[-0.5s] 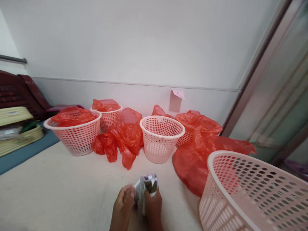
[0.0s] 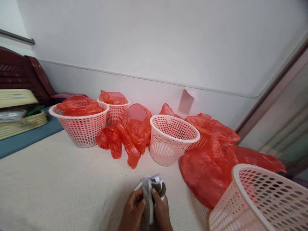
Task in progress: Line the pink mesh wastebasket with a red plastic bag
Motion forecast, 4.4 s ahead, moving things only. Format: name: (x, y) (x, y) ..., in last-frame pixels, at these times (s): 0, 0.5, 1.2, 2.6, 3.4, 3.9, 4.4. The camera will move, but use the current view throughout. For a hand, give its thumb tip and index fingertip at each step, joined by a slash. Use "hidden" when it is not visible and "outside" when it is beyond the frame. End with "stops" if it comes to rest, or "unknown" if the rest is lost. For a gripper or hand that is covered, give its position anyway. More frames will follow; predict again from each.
gray, white and olive striped cloth: (150, 194) (129, 203) (118, 201) (115, 197) (80, 184) (77, 189) (78, 192)
small pink mesh wastebasket: (171, 140) (171, 140) (171, 140) (171, 140) (171, 140) (171, 140) (169, 146)
red plastic bag: (137, 124) (137, 124) (137, 124) (137, 124) (135, 127) (140, 115) (150, 124)
left hand: (147, 198)/(147, 191) (126, 192)/(125, 186) (117, 203)/(120, 184) (105, 191)/(111, 176) (115, 185)/(115, 173) (117, 187)/(118, 176) (119, 188)/(120, 178)
right hand: (152, 188)/(150, 188) (145, 196)/(138, 195) (139, 199)/(137, 196) (141, 197)/(142, 193) (141, 148)/(139, 147) (152, 122)/(149, 120) (159, 133)/(165, 129)

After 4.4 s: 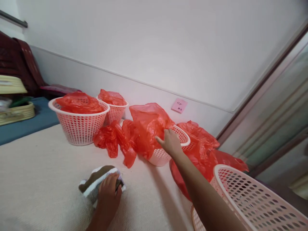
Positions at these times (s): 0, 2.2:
gray, white and olive striped cloth: (100, 182) (91, 208)
small pink mesh wastebasket: (165, 148) outside

